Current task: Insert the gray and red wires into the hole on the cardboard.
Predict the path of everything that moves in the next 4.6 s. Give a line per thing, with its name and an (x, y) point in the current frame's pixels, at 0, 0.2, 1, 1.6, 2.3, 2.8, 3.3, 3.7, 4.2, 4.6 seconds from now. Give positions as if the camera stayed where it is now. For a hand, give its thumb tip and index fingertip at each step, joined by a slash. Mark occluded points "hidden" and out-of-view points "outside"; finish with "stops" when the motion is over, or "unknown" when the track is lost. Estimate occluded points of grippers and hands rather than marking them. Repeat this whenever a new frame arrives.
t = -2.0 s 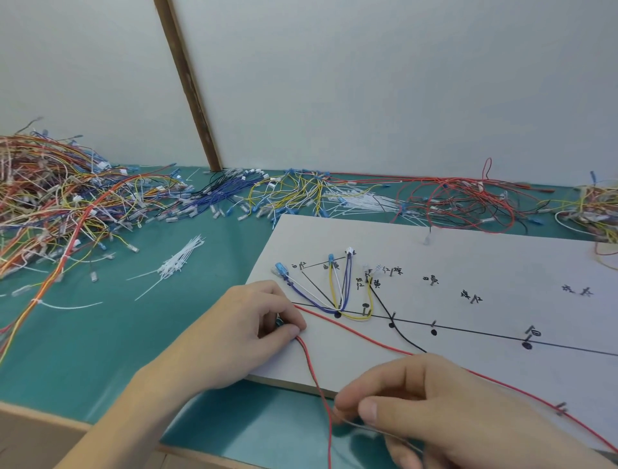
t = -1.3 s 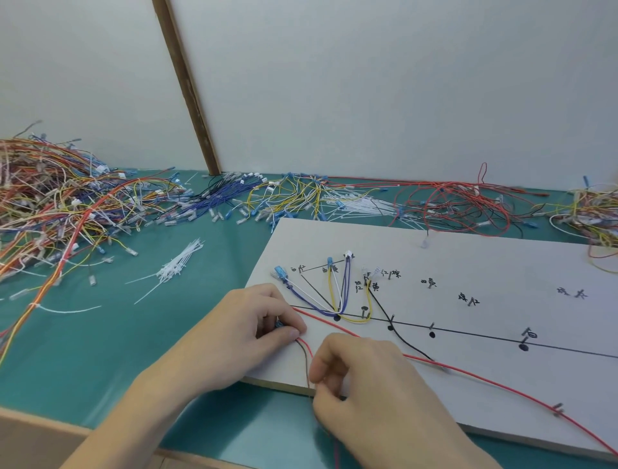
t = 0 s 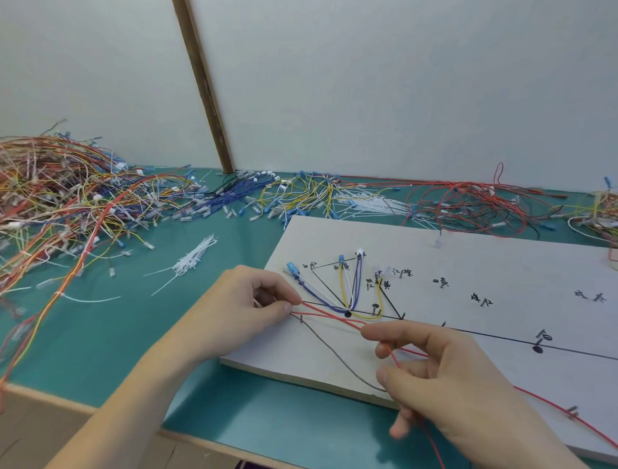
red and gray wire with blue connector: (355, 327) (360, 340) (401, 321) (412, 298) (412, 295) (407, 321) (415, 313) (398, 324) (417, 331) (439, 346)
left hand: (288, 305)/(300, 305) (295, 314)/(308, 315) (331, 346)/(318, 328) (309, 356)/(321, 318) (263, 345)/(282, 382) (261, 342)/(263, 381) (256, 343)/(254, 381) (257, 344)/(258, 382) (284, 334)/(309, 321) (304, 324)/(315, 318)
right hand: (380, 375)/(361, 338) (387, 392)/(364, 364) (420, 357)/(420, 336) (451, 302)/(427, 288) (446, 322)/(417, 295) (439, 359)/(425, 342) (447, 358)/(441, 330) (428, 353)/(412, 355) (476, 355)/(432, 333) (538, 369)/(502, 340)

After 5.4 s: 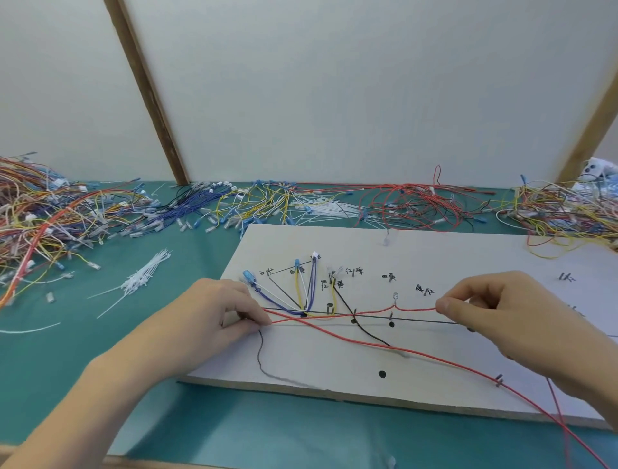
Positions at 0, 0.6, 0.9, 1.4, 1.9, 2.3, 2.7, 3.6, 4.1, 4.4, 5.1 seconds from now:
red and gray wire with blue connector: (381, 310) (379, 300) (377, 297) (376, 301) (377, 302) (375, 300) (371, 290) (345, 273) (342, 272) (353, 282) (336, 283)
left hand: (259, 324)/(272, 327) (294, 303)/(297, 303) (309, 268)/(314, 263) (333, 303)/(338, 304) (337, 312)/(344, 309) (332, 310)/(342, 309) (334, 311)/(343, 308) (333, 311)/(342, 308) (334, 310)/(343, 308) (333, 311)/(342, 309) (330, 311)/(334, 309)
right hand: (436, 299)/(440, 316) (412, 281)/(409, 291) (407, 280)/(410, 290) (409, 287)/(412, 297) (404, 286)/(411, 298) (400, 276)/(408, 291) (396, 269)/(414, 284) (356, 231)/(355, 248) (340, 233)/(353, 244) (337, 255)/(345, 256) (322, 268)/(316, 270)

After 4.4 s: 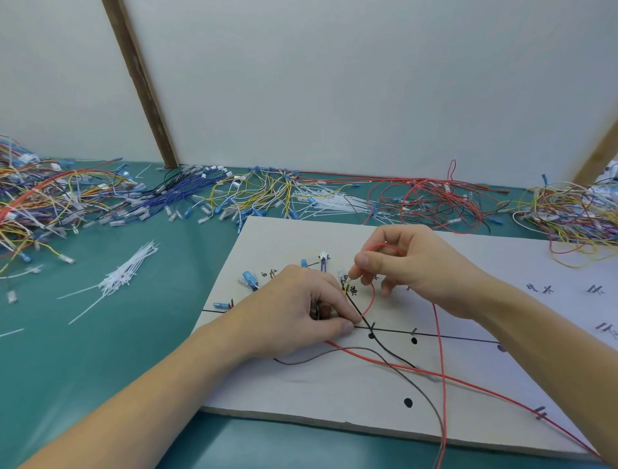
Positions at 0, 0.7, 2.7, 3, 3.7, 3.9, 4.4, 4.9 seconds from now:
red and gray wire with blue connector: (373, 292) (352, 290) (374, 341) (384, 347) (375, 343) hidden hidden hidden
right hand: (355, 259)/(364, 261) (334, 272)/(328, 274) outside outside outside unknown

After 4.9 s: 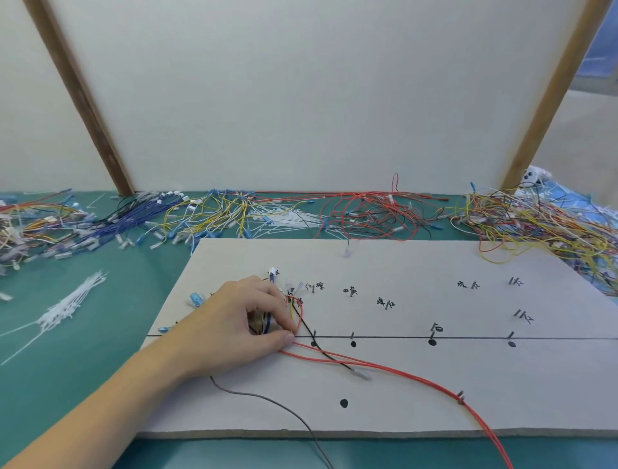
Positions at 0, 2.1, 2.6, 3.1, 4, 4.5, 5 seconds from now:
red and gray wire with blue connector: hidden hidden hidden hidden (329, 358) (294, 345) (293, 342)

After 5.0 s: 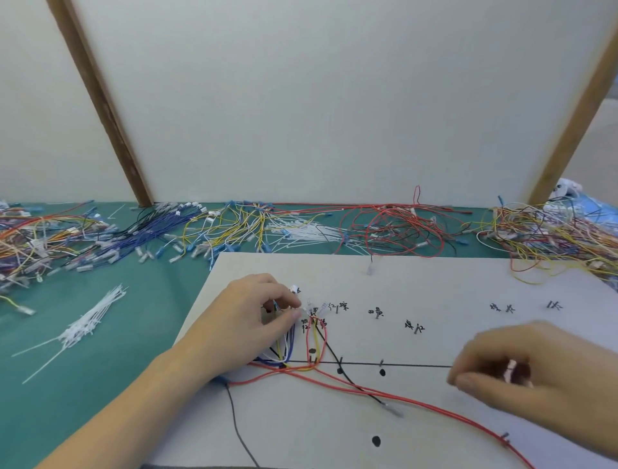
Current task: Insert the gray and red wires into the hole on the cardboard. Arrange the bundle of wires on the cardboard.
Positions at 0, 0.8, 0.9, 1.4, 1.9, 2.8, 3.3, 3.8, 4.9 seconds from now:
bundle of red, black and yellow wires: hidden hidden hidden hidden hidden hidden hidden (534, 208) (548, 162)
left hand: (298, 310)/(302, 309) (239, 249)/(251, 250) (236, 249)/(248, 250) (229, 249)/(241, 253) (233, 261)/(243, 264) (235, 263)/(243, 265) stops
right hand: (467, 388)/(444, 380) (372, 295)/(364, 296) (375, 294)/(365, 296) (469, 271)/(457, 274) (529, 242)/(523, 242) (564, 251)/(545, 249) (512, 227)/(507, 222) (546, 194)/(540, 202) (568, 38)/(557, 38)

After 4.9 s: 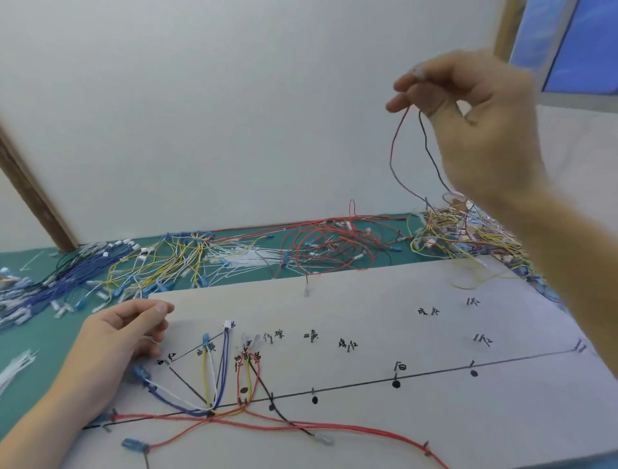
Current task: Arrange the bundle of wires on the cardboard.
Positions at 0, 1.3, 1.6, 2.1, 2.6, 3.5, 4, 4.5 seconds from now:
bundle of red, black and yellow wires: (425, 184) (375, 321) (317, 307) (297, 200) (290, 228) (424, 303) (451, 249) (402, 199)
left hand: (160, 310)/(169, 308) (272, 359)/(274, 338) (221, 303)/(238, 297) (130, 137)/(150, 133) (138, 199)/(152, 193) (354, 269)/(353, 276) (435, 232)/(435, 240) (354, 118)/(374, 114)
right hand: (417, 76)/(409, 77) (271, 352)/(263, 336) (326, 331)/(323, 304) (428, 241)/(427, 233) (430, 241)/(420, 238) (474, 209)/(463, 209) (468, 214)/(454, 217) (454, 232)/(452, 219)

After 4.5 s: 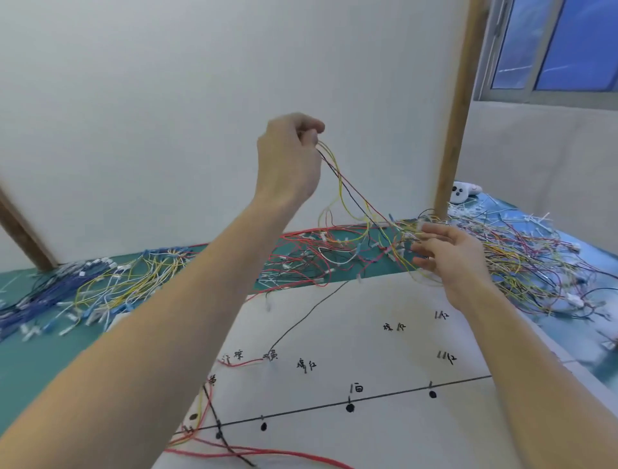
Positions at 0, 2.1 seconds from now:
right hand: (424, 243)/(421, 230) (344, 268)/(351, 262)

